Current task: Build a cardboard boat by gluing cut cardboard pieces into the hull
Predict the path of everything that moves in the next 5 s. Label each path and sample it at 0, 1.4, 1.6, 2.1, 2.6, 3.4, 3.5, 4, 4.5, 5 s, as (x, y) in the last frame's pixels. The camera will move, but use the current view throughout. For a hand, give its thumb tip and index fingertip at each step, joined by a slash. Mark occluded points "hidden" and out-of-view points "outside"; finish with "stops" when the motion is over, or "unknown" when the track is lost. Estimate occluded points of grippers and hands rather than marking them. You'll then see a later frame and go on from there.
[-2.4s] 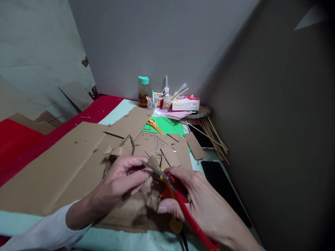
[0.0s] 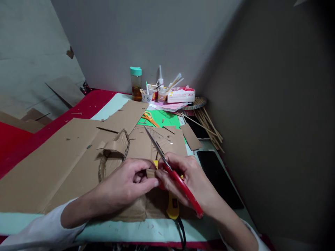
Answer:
red-handled scissors: (173, 174) (160, 175) (161, 176) (164, 176) (167, 176) (182, 138) stops
small cardboard piece: (151, 174) (140, 148) (141, 149) (143, 152) (146, 154) (143, 151) (137, 147) (132, 150) (126, 145) (129, 142)
left hand: (159, 179)/(155, 185) (145, 153)/(142, 157) (146, 154)/(145, 158) (147, 154)/(147, 164) (150, 155)/(148, 167) (147, 150)/(146, 160) (141, 148)/(139, 158) (135, 149)/(131, 159) (131, 145)/(119, 155) (131, 144)/(132, 138)
right hand: (152, 177)/(165, 179) (145, 187)/(159, 177) (147, 183)/(155, 179) (151, 174)/(163, 186) (149, 183)/(165, 186) (184, 145)/(184, 141) (184, 145)/(182, 140) (159, 148)/(162, 148) (168, 141)/(167, 143) (164, 146)/(167, 143)

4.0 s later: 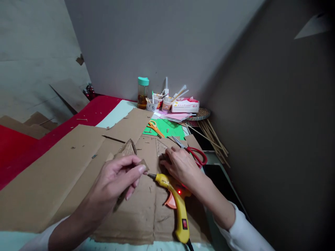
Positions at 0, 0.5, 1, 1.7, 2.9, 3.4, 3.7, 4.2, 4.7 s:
red-handled scissors: (191, 152) (191, 152) (191, 152) (191, 152) (191, 152) (186, 152) (197, 149) (172, 197) (171, 196)
small cardboard piece: (144, 166) (138, 161) (141, 158) (139, 158) (155, 176) (147, 165) (143, 160) (146, 164) (146, 167)
left hand: (147, 165)/(143, 176) (144, 161)/(131, 172) (144, 160)/(144, 154) (146, 159)/(138, 158) (156, 175)/(152, 176) (151, 167)/(145, 165) (146, 160)/(140, 159) (149, 166)/(145, 162) (151, 166)/(148, 169)
right hand: (165, 160)/(168, 160) (174, 154)/(173, 155) (170, 158)/(173, 154) (162, 131)/(164, 126) (174, 161)/(175, 173) (192, 157)/(189, 155) (191, 153)/(191, 140) (163, 218)/(159, 189) (163, 206)/(160, 192)

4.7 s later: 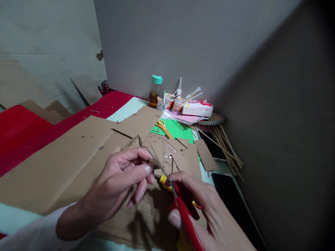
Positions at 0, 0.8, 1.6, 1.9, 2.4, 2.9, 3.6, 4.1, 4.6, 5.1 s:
red-handled scissors: (178, 201) (178, 200) (176, 200) (176, 202) (185, 201) (201, 173) (185, 204) (184, 205) (187, 205) (183, 204)
small cardboard piece: (154, 164) (155, 164) (156, 166) (158, 169) (159, 170) (160, 172) (157, 171) (157, 173) stops
left hand: (160, 164)/(156, 167) (156, 160)/(155, 168) (156, 162)/(152, 175) (158, 165)/(155, 177) (162, 164)/(158, 178) (166, 170)/(161, 175) (166, 174)/(163, 177) (164, 176)/(163, 183) (165, 175)/(163, 184) (165, 179)/(161, 187)
right hand: (167, 211)/(165, 194) (166, 210)/(162, 194) (171, 197)/(167, 209) (159, 203)/(165, 206) (174, 191)/(179, 207) (184, 173)/(190, 168) (166, 220)/(173, 195) (167, 210)/(175, 207) (180, 206)/(178, 210) (172, 204)/(179, 210)

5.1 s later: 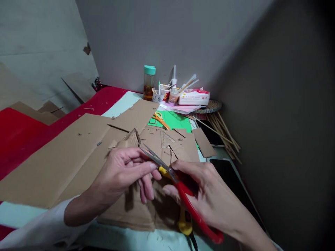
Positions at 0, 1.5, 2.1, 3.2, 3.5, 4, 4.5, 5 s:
red-handled scissors: (181, 188) (193, 146) stops
small cardboard piece: (154, 162) (161, 167) (179, 162) (171, 158) (167, 164) (166, 162) (164, 161) (161, 163)
cardboard boat: (129, 141) (129, 141) (129, 141) (129, 147) (132, 147) (141, 147) (148, 150) (153, 155)
left hand: (161, 166)/(158, 173) (163, 168)/(157, 165) (166, 188)/(158, 200) (121, 158)/(124, 159) (123, 155)/(125, 156) (137, 156)/(135, 150) (142, 163)/(148, 156) (147, 169)/(152, 166)
right hand: (171, 189)/(177, 193) (158, 172)/(162, 173) (176, 161)/(185, 172) (166, 163)/(173, 160) (162, 166)/(167, 168) (163, 163)/(170, 162) (163, 161)/(167, 160) (160, 162)/(165, 162)

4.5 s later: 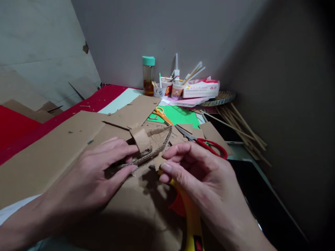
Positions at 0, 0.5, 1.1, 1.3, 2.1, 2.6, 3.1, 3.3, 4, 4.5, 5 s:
small cardboard piece: (160, 162) (154, 164) (153, 164) (153, 164) (166, 154) (164, 156) (149, 156) (148, 158) (149, 161) stops
cardboard boat: (142, 148) (147, 154) (147, 154) (147, 154) (147, 157) (147, 156) (145, 153) (145, 153) (147, 150) stops
left hand: (135, 165)/(142, 155) (139, 172)/(145, 168) (140, 173)/(143, 178) (142, 172)/(145, 177) (139, 163)/(144, 160) (146, 157)/(148, 159) (144, 159)/(149, 163) (144, 160)/(147, 166) (141, 157)/(145, 165) stops
right hand: (158, 162)/(164, 160) (151, 162)/(161, 162) (151, 162)/(161, 163) (151, 161)/(161, 165) (164, 157)/(170, 154) (172, 162)/(162, 164) (164, 164)/(151, 155) (159, 163)/(150, 159) (166, 175)/(153, 166) stops

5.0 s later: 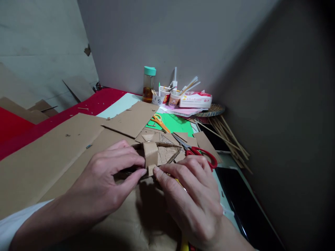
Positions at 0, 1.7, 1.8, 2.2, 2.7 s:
small cardboard piece: (151, 170) (151, 168) (149, 167) (179, 120) (215, 98)
cardboard boat: (150, 158) hidden (150, 155) (166, 133) (185, 126)
right hand: (168, 180)/(154, 173) (161, 175)/(152, 167) (161, 178)/(152, 166) (187, 116)/(177, 125) (232, 104)/(225, 101)

